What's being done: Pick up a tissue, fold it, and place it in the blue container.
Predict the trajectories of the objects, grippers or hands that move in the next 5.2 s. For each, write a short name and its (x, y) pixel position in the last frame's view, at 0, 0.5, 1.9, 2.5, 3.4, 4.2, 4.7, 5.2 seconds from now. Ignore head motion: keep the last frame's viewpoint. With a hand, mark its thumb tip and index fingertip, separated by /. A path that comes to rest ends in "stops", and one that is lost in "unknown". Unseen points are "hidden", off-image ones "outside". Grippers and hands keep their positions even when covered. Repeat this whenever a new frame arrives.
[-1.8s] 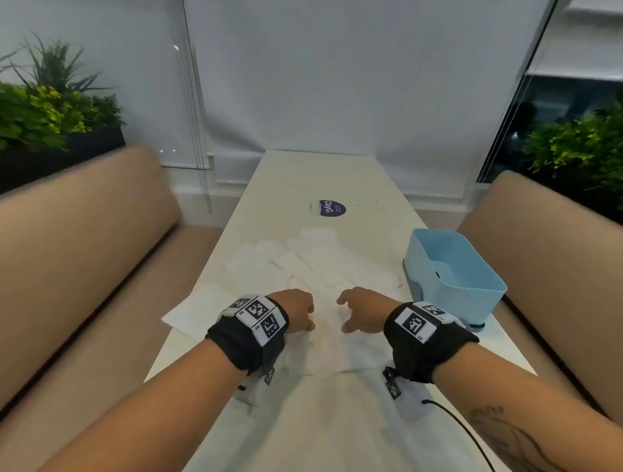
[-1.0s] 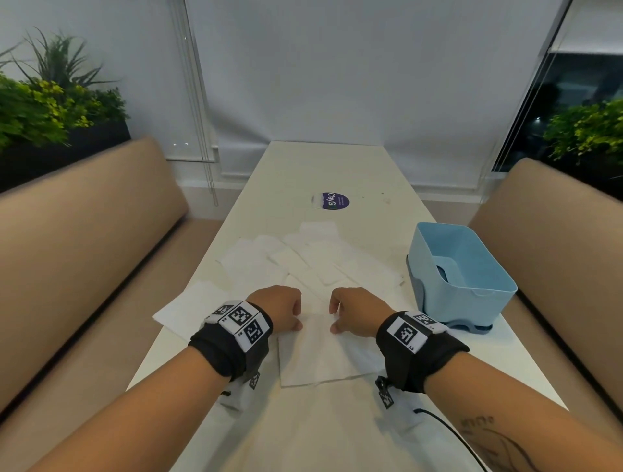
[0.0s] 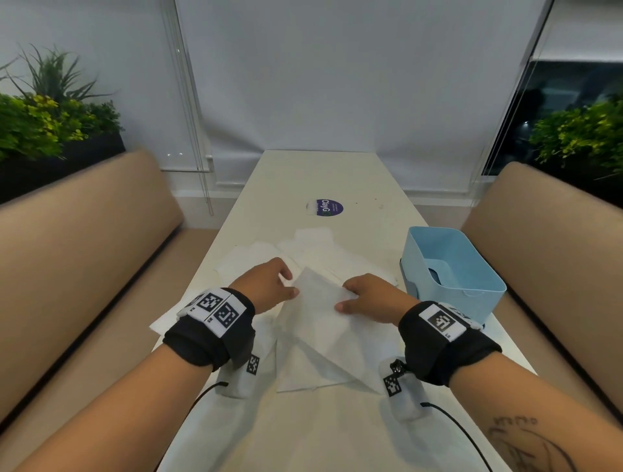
white tissue: (331, 323) (345, 248) (339, 278) (337, 285) (344, 273) (398, 264) (475, 249) (448, 277)
left hand: (297, 286)/(289, 277) (305, 246)/(334, 311) (314, 281)/(329, 263) (312, 260)/(328, 265) (350, 297)/(334, 272) (380, 294)/(374, 287) (430, 287)/(436, 263) (423, 298)/(438, 274)
right hand: (334, 304)/(346, 307) (362, 242)/(363, 238) (348, 264)/(347, 259) (344, 276)/(344, 269) (338, 293)/(344, 258) (410, 269)/(406, 268) (503, 254)/(493, 249) (460, 277)/(461, 277)

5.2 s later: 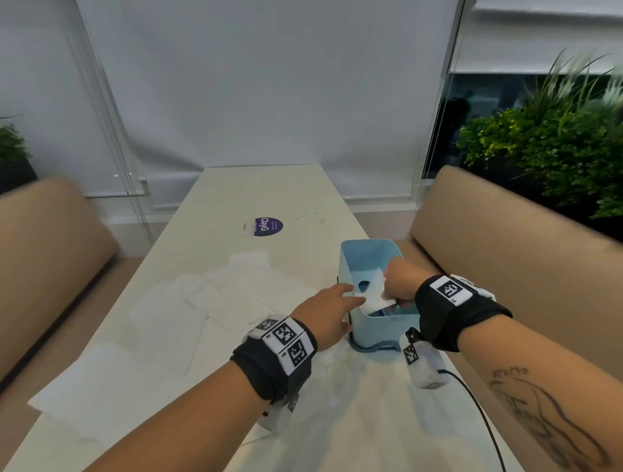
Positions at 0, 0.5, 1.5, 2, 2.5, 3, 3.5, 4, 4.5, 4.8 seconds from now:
white tissue: (275, 394) (275, 394) (275, 394) (275, 394) (275, 394) (264, 373) (258, 336) (258, 319) (262, 361) (250, 367)
left hand: (350, 322)/(365, 294) (354, 328)/(364, 292) (336, 315)/(339, 287) (248, 378)/(247, 354) (229, 400)/(232, 371) (238, 363)/(242, 322) (213, 327)/(210, 321) (201, 295)/(199, 334) (215, 339)/(231, 328) (237, 357)/(243, 370)
right hand: (388, 294)/(388, 293) (391, 301)/(391, 303) (363, 281)/(370, 285) (278, 359)/(282, 349) (255, 387)/(258, 357) (241, 355)/(250, 348) (276, 333)/(287, 326) (264, 281)/(274, 286) (209, 373)/(215, 364) (214, 364)/(216, 357)

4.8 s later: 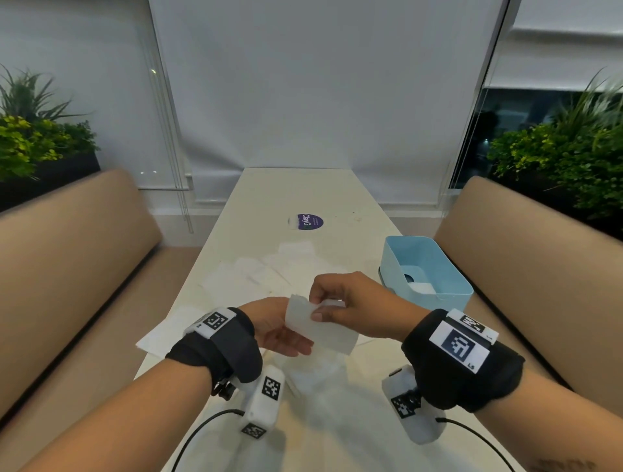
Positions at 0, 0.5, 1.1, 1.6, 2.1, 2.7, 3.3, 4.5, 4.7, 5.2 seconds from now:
white tissue: (323, 326) (326, 312) (333, 320) (367, 283) (428, 256) (435, 267) (457, 286) (434, 310) (439, 310) (419, 310)
blue plastic container: (425, 276) (425, 276) (425, 276) (425, 276) (437, 285) (445, 304) (452, 324) (461, 326) stops
left hand: (314, 316)/(317, 328) (304, 280)/(315, 299) (320, 315)/(319, 290) (334, 267)/(325, 251) (406, 295)/(415, 272) (414, 310)/(414, 306) (424, 340)/(420, 335) (421, 311)/(411, 285) stops
right hand: (310, 312)/(311, 307) (336, 288)/(342, 289) (332, 289)/(336, 269) (383, 268)/(382, 267) (454, 256)/(443, 247) (466, 266)/(447, 260) (472, 266)/(458, 269) (435, 302)/(443, 298) (442, 285)/(445, 275) (434, 341)/(432, 339)

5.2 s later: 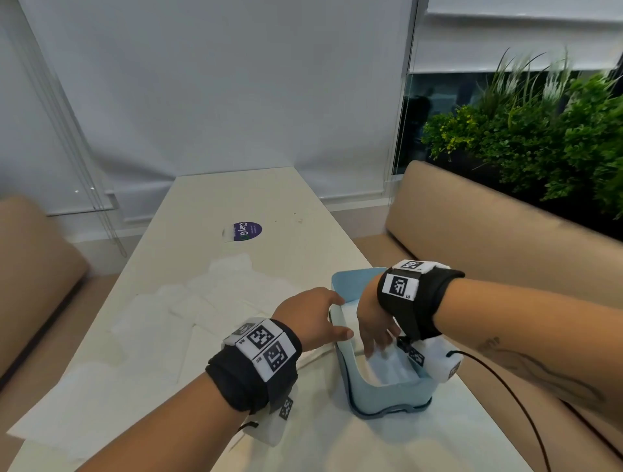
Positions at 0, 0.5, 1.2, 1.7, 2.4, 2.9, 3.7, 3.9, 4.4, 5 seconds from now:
white tissue: hidden hidden (237, 378) (237, 378) (220, 391) (214, 393) (191, 348) (191, 354) (183, 317) (204, 335)
left hand: (354, 328)/(344, 297) (352, 326)/(344, 292) (242, 340)/(237, 327) (165, 413)/(163, 394) (190, 407)/(187, 385) (187, 345)/(183, 404) (173, 329)/(183, 308) (172, 326)/(186, 311) (170, 315)/(187, 306) (201, 325)/(213, 317)
right hand: (373, 353)/(373, 348) (370, 332)/(371, 330) (263, 315)/(266, 317) (233, 383)/(255, 370) (245, 384)/(252, 383) (213, 332)/(222, 337) (247, 321)/(225, 307) (230, 335)/(185, 303) (201, 318)/(199, 323) (213, 313)/(231, 310)

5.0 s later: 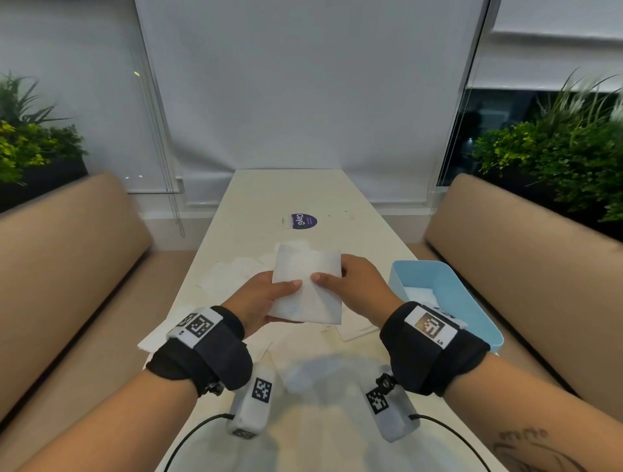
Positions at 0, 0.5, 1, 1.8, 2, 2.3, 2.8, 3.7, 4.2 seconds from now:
white tissue: (308, 284) (418, 251) (456, 307) (434, 325) (434, 326) (441, 330) stops
white tissue: hidden hidden hidden hidden hidden hidden (263, 330) (263, 330) (257, 344)
left hand: (305, 277)/(308, 275) (390, 256)/(394, 255) (423, 291)/(427, 296) (415, 322)/(408, 323) (422, 310)/(419, 309) (402, 271)/(407, 270) (278, 292)/(277, 294) (236, 347)/(232, 331) (239, 347)/(237, 335)
right hand: (312, 270)/(321, 272) (429, 244)/(423, 231) (466, 297)/(464, 273) (454, 330)/(458, 323) (445, 329)/(438, 312) (448, 281)/(445, 275) (311, 286)/(310, 287) (251, 333)/(262, 309) (253, 319)/(262, 318)

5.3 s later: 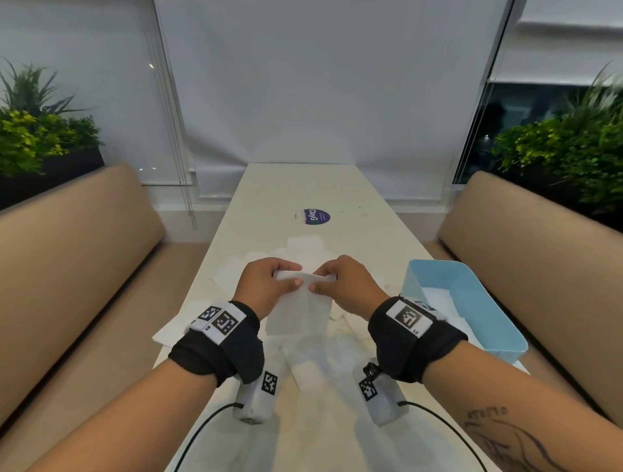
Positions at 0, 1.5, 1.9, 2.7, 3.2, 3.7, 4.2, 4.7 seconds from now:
white tissue: (301, 305) (452, 263) (440, 284) (441, 294) (438, 292) (439, 292) (432, 308) (437, 308)
blue plastic container: (463, 310) (463, 310) (463, 310) (463, 310) (463, 310) (472, 318) (473, 326) (473, 324)
left hand: (300, 281)/(300, 269) (439, 259)/(442, 257) (425, 273)/(435, 273) (421, 280)/(420, 288) (418, 272)/(420, 275) (414, 272)/(415, 264) (420, 279)/(414, 268) (420, 279)/(415, 266)
right hand: (311, 282)/(313, 281) (478, 261)/(483, 258) (464, 282)/(458, 282) (459, 285)/(475, 281) (454, 276)/(463, 282) (461, 243)/(464, 248) (435, 295)/(421, 288) (438, 290)/(435, 291)

